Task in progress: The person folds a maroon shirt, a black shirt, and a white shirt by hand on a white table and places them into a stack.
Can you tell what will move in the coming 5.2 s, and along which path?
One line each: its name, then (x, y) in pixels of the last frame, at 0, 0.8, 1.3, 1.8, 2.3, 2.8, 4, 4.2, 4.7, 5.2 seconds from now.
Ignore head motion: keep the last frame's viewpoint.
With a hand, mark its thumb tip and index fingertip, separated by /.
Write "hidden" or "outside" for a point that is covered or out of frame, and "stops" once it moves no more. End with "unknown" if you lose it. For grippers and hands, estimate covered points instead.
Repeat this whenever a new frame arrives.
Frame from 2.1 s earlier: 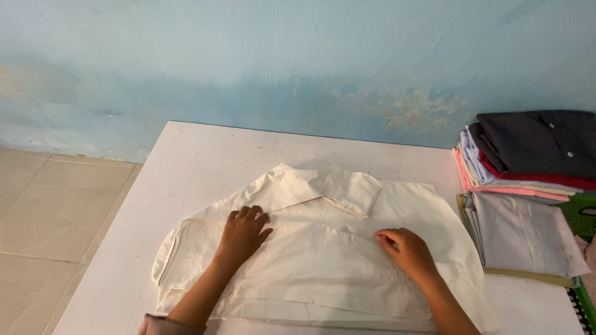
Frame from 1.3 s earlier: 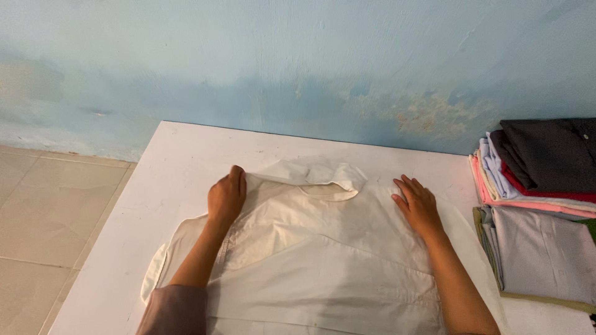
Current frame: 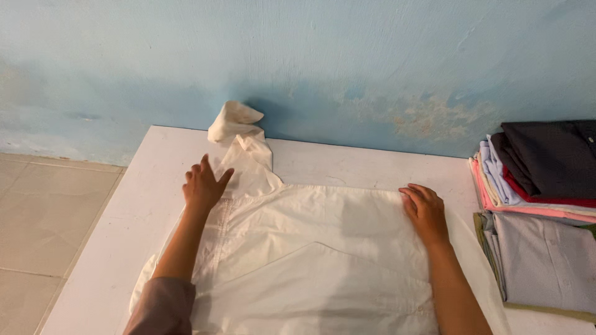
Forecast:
white long-sleeved shirt: (317, 265) (324, 264) (326, 286) (325, 287) (319, 280) (305, 277) (312, 283) (306, 282) (292, 279) (298, 271)
left hand: (231, 173)/(204, 158) (194, 189)/(190, 175) (197, 242)/(195, 221) (300, 234)/(304, 207) (323, 249)/(326, 225) (317, 247)/(316, 223) (254, 249)/(243, 224) (211, 235)/(185, 211) (220, 242)/(191, 218) (224, 244)/(201, 216)
right hand: (404, 200)/(403, 190) (458, 236)/(463, 229) (459, 300)/(459, 292) (427, 266)/(430, 251) (470, 253)/(475, 245) (451, 246)/(461, 233) (392, 258)/(401, 234) (366, 249)/(371, 222) (243, 214)/(230, 214) (267, 177)/(278, 168)

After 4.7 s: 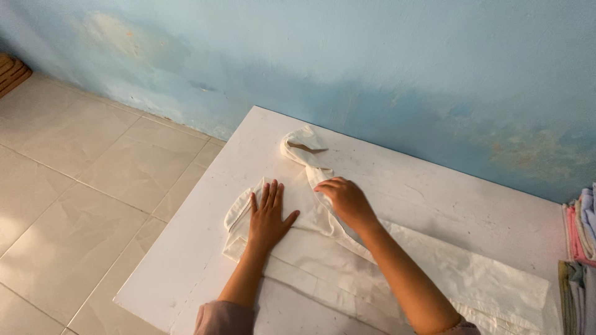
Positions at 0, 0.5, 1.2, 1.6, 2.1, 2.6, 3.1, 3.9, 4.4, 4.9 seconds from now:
white long-sleeved shirt: (359, 265) (360, 262) (364, 264) (366, 267) (367, 265) (365, 264) (364, 271) (362, 265) (362, 263) (372, 270)
left hand: (298, 212)/(279, 183) (301, 214)/(287, 184) (304, 216)/(287, 186) (297, 207)/(293, 199) (301, 211)/(294, 198) (298, 209)/(293, 197) (292, 205)/(291, 199) (281, 205)/(270, 213) (282, 201)/(277, 212) (289, 209)/(278, 210)
right hand: (330, 192)/(318, 189) (349, 168)/(361, 163) (382, 186)/(384, 188) (366, 251)/(381, 241) (370, 180)/(374, 176) (475, 214)/(523, 214) (349, 247)/(347, 229) (385, 234)/(388, 233) (452, 210)/(467, 215) (494, 280)/(519, 272)

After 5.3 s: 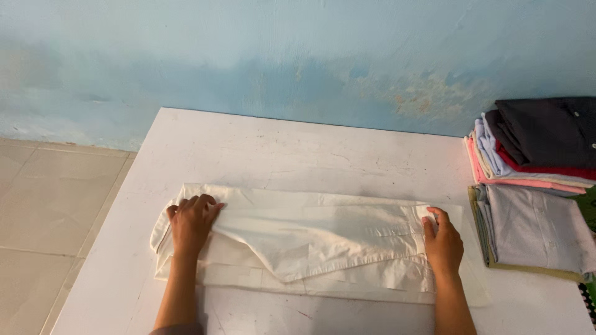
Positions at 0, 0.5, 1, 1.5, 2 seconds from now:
left hand: (221, 205)/(210, 208) (277, 277)/(273, 208) (247, 220)/(216, 189) (174, 226)/(139, 228) (159, 230)/(156, 234)
right hand: (423, 219)/(431, 211) (426, 218)/(425, 214) (428, 217)/(427, 213) (421, 216)/(423, 209) (242, 272)/(243, 232)

